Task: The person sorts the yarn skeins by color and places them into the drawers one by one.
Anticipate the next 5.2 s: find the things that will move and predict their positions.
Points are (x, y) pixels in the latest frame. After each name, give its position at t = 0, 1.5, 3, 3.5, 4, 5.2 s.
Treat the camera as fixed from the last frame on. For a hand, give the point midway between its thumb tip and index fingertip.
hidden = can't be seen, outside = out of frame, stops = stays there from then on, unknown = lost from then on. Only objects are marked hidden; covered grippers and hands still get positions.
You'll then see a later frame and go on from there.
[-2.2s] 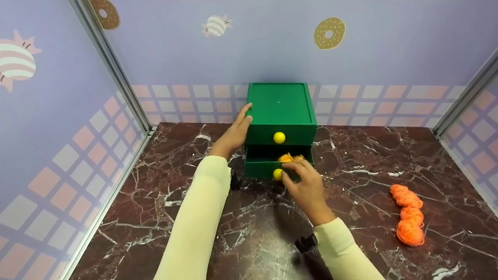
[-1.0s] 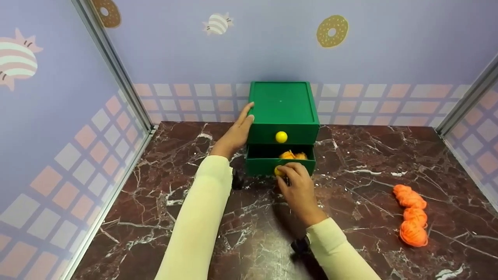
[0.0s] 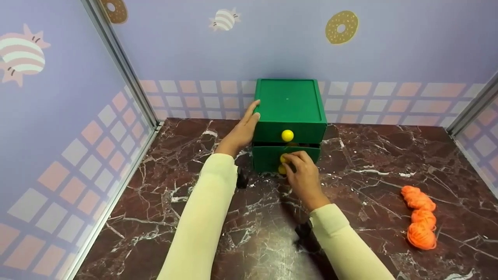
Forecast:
green bottom drawer with yellow knob: (283, 169) (283, 169) (284, 166) (283, 166) (283, 172) (282, 184)
right hand: (280, 156) (285, 154) (281, 163) (280, 164) (279, 170) (280, 183)

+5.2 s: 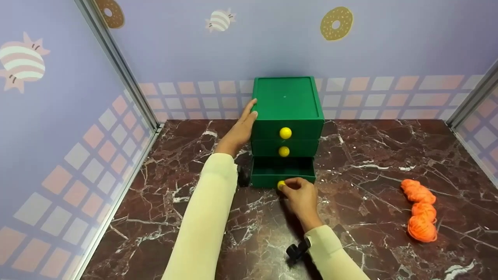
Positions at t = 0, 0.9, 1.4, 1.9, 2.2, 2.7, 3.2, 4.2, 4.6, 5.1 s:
right hand: (280, 180) (284, 179) (295, 176) (308, 171) (316, 170) (328, 168) (342, 169) (396, 165) (416, 172) (420, 182)

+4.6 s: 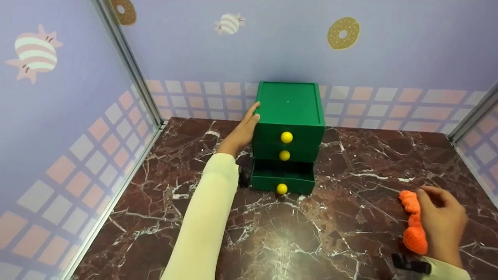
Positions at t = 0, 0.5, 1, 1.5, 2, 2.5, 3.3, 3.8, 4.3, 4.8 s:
orange yarn skein: (416, 234) (416, 234) (416, 234) (417, 233) (405, 226) (390, 208) (352, 178) (335, 173) (318, 171) (300, 171)
right hand: (414, 184) (417, 194) (422, 212) (411, 228) (402, 228) (389, 211) (356, 183) (341, 176) (324, 173) (307, 171)

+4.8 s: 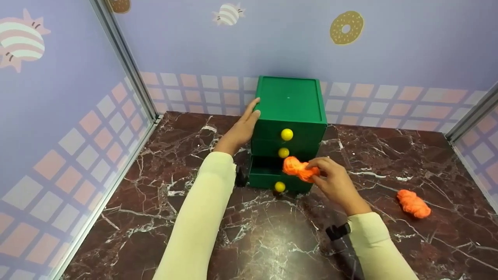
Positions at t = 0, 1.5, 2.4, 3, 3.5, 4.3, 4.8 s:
orange yarn skein: (300, 170) (272, 167) (281, 172) stops
right hand: (306, 170) (280, 164) (289, 167) (299, 166) (312, 168) (325, 173) (334, 174)

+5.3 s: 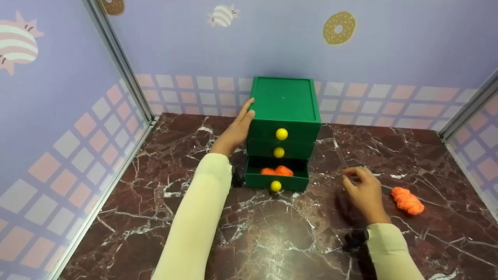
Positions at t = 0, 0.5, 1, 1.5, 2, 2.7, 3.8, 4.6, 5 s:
orange yarn skein: (407, 201) (407, 201) (407, 201) (407, 201) (407, 201) (401, 193) (403, 196) (392, 190) (379, 188)
right hand: (341, 172) (351, 172) (362, 174) (375, 174) (387, 174) (397, 180) (400, 193) (389, 186) (375, 181)

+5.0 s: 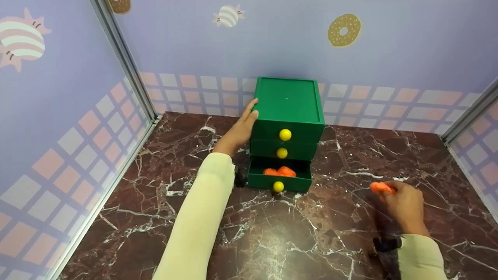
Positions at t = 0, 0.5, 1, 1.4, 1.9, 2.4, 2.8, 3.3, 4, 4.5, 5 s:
orange yarn skein: (384, 190) (370, 185) (360, 180) (353, 175) (344, 169) (329, 167) (315, 168) (305, 167) (296, 165) stops
right hand: (378, 183) (364, 178) (354, 174) (347, 170) (339, 165) (326, 162) (312, 164) (300, 162) (293, 162) (296, 164) (288, 167)

